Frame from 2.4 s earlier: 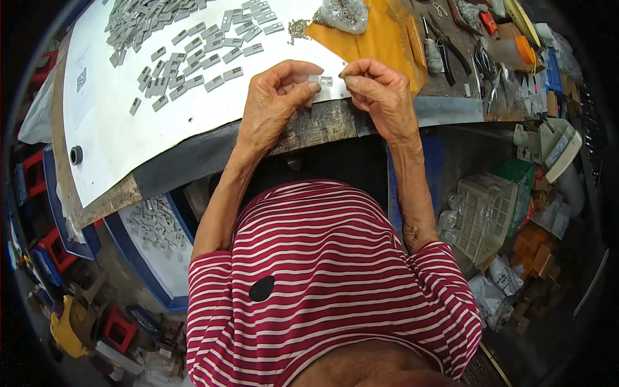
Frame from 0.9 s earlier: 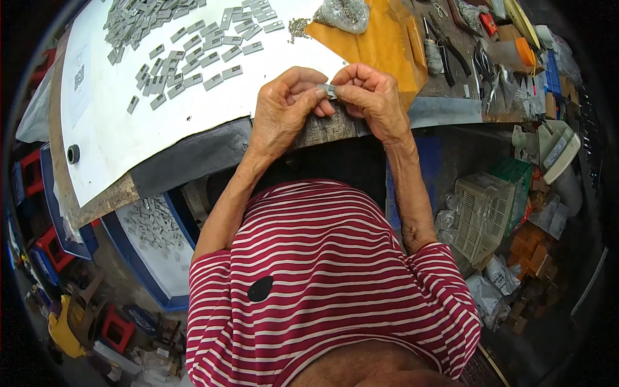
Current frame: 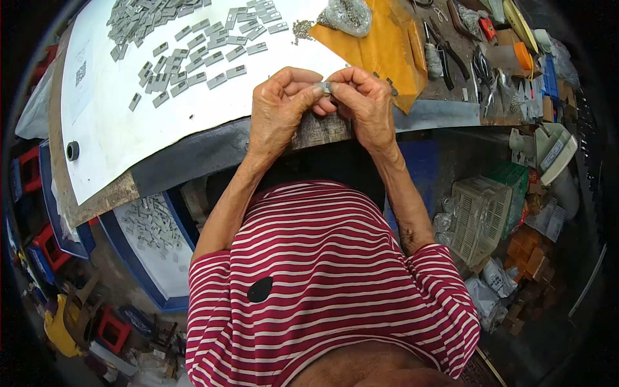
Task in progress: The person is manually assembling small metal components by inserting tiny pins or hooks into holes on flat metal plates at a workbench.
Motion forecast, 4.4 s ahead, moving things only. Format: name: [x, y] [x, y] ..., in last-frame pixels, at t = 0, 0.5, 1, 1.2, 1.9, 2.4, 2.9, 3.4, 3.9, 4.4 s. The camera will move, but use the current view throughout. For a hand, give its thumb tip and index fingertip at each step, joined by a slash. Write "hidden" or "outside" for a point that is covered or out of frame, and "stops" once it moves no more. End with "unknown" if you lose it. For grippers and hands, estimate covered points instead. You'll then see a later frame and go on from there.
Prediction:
gray rectangular metal plate: [323, 88] [324, 87] [320, 91] [317, 91] [188, 100] [184, 96] stops
left hand: [322, 89]/[322, 78] [318, 88]/[320, 80] [317, 94]/[317, 85] [312, 97]/[312, 83] [188, 104]/[182, 97] [181, 103]/[176, 96] [180, 107]/[176, 98] [191, 33]/[191, 25] [205, 1]/outside outside
right hand: [336, 83]/[330, 84] [341, 80]/[328, 83] [333, 83]/[326, 86] [328, 84]/[322, 87] [334, 81]/[324, 80] [396, 75]/[396, 72] [381, 73]/[383, 73] [385, 73]/[390, 71] [393, 72]/[397, 74] [390, 73]/[394, 75]

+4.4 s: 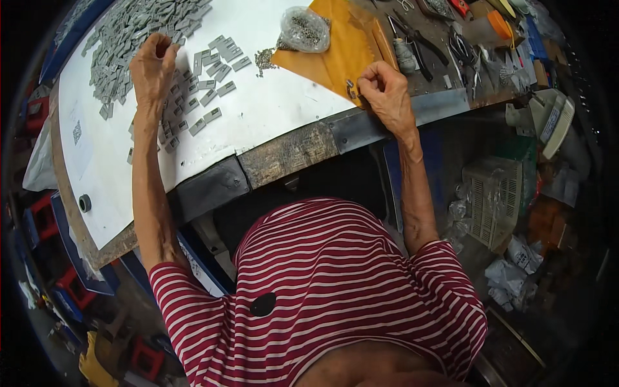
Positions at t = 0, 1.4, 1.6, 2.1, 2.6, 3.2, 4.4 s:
gray rectangular metal plate: [170, 46] [293, 104] [300, 101] [301, 102] [302, 104] [304, 108] [305, 120]
tiny dark metal hook: hidden [360, 71] [350, 80] [317, 100] [315, 106] [316, 110] hidden
left hand: [173, 46]/[170, 45] [288, 103]/[287, 95] [292, 100]/[294, 91] [298, 103]/[301, 93] [307, 111]/[307, 97] [305, 112]/[304, 98] [296, 123]/[300, 115]
right hand: [361, 79]/[365, 81] [364, 74]/[368, 77] [356, 80]/[358, 79] [321, 101]/[317, 96] [322, 109]/[319, 104] [322, 112]/[318, 106] [315, 117]/[313, 109]

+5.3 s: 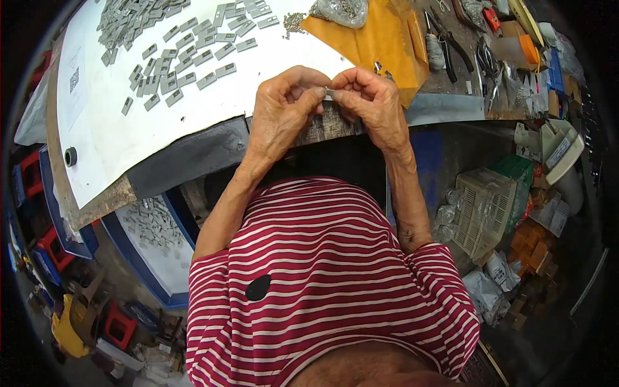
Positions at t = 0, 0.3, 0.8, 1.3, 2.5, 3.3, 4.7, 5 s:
gray rectangular metal plate: [327, 95] [325, 96] [320, 94] [235, 95] [188, 94] stops
left hand: [321, 92]/[329, 85] [319, 90]/[327, 84] [318, 100]/[321, 86] [237, 99]/[231, 90] [187, 101]/[182, 92] [177, 98]/[176, 87] outside outside
right hand: [336, 96]/[333, 89] [333, 94]/[331, 90] [334, 90]/[331, 88] [326, 85]/[321, 77] [386, 64]/[389, 65] [387, 61]/[391, 60] [396, 60]/[398, 57] [393, 58]/[391, 54]

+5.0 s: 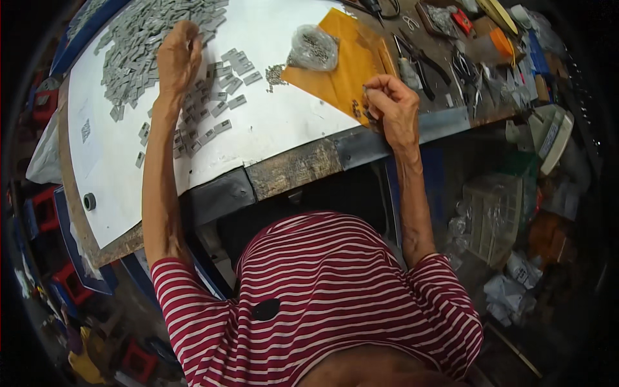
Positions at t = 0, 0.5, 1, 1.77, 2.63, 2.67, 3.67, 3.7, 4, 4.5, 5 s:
gray rectangular metal plate: hidden [295, 122] [314, 127] [318, 138] [317, 141] [317, 141] [317, 146] [317, 146] [316, 147] [306, 144] [268, 137]
tiny dark metal hook: [365, 87] [358, 98] [335, 124] [326, 136] [325, 138] [325, 138] [321, 145] [321, 145] hidden hidden hidden
left hand: [200, 36]/[197, 32] [292, 120]/[293, 111] [311, 132]/[313, 118] [309, 134]/[318, 134] [309, 141]/[319, 133] [309, 141]/[319, 134] [311, 145]/[316, 137] [312, 145]/[317, 137] [311, 145]/[317, 136] [305, 151]/[304, 138] [265, 145]/[261, 135]
right hand: [369, 92]/[367, 88] [364, 101]/[362, 95] [342, 124]/[338, 117] [331, 137]/[329, 128] [331, 139]/[329, 130] [331, 139]/[329, 130] [326, 142]/[325, 135] [327, 143]/[325, 135] [326, 146]/[325, 142] [319, 138]/[317, 136] [279, 130]/[276, 128]

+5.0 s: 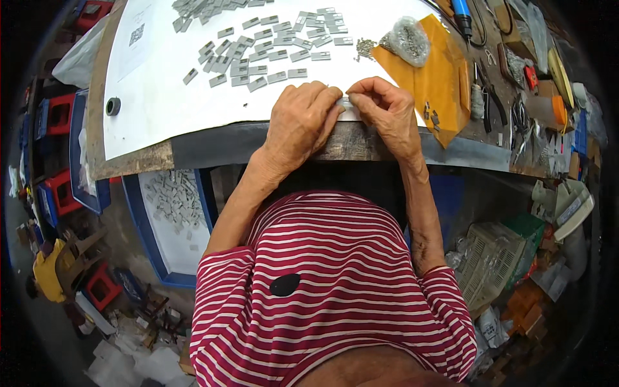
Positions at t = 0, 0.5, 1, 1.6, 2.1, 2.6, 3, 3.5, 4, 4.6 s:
gray rectangular metal plate: [345, 101] [228, 92] [221, 86] stops
tiny dark metal hook: hidden hidden hidden hidden hidden [429, 101] [402, 106] [392, 106] [390, 105] [396, 107]
left hand: [334, 109]/[336, 97] [226, 97]/[222, 90] [215, 92]/[212, 85] [213, 95]/[211, 85] [199, 100]/[201, 88] [321, 97]/[332, 87] [398, 101]/[393, 102] [387, 97]/[376, 113] [388, 95]/[375, 110] [378, 72]/[368, 79]
right hand: [354, 100]/[351, 97] [410, 100]/[407, 93] [436, 110]/[437, 107] [432, 104]/[435, 105] [430, 107]/[433, 107] [432, 107]/[435, 107] [406, 111]/[407, 108] [407, 101]/[400, 100] [400, 102]/[393, 108] [401, 108]/[400, 112]

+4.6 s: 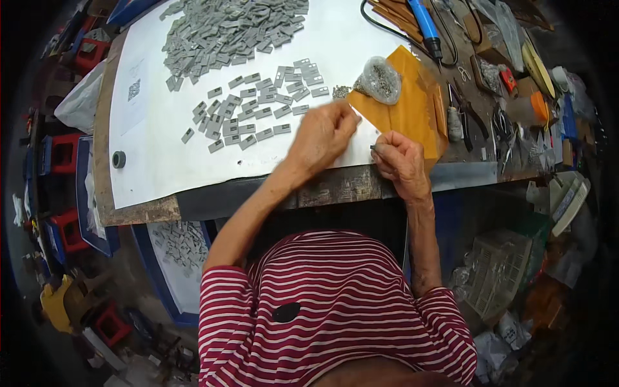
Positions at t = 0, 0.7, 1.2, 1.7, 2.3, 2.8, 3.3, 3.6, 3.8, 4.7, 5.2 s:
gray rectangular metal plate: hidden hidden [307, 43] [361, 147] [363, 160] [365, 160] [363, 167] [362, 167] [362, 168] [355, 166] [304, 150]
tiny dark metal hook: [373, 147] [381, 149] [381, 147] [378, 153] [372, 161] [369, 165] [367, 168] [366, 167] [366, 167] hidden hidden
left hand: [353, 116]/[345, 124] [286, 41]/[280, 35] [315, 47]/[309, 40] [358, 143]/[363, 139] [358, 155]/[367, 155] [357, 158]/[363, 150] [358, 168]/[366, 149] [357, 168]/[365, 149] [359, 171]/[363, 145] [351, 173]/[353, 159] [300, 157]/[298, 144]
right hand: [378, 147]/[377, 151] [387, 148]/[387, 152] [387, 147]/[385, 150] [386, 153]/[382, 154] [377, 159]/[375, 162] [376, 163]/[375, 165] [374, 166]/[374, 169] [373, 166]/[372, 167] [373, 166]/[370, 166] [369, 162]/[365, 170] [368, 158]/[362, 159]

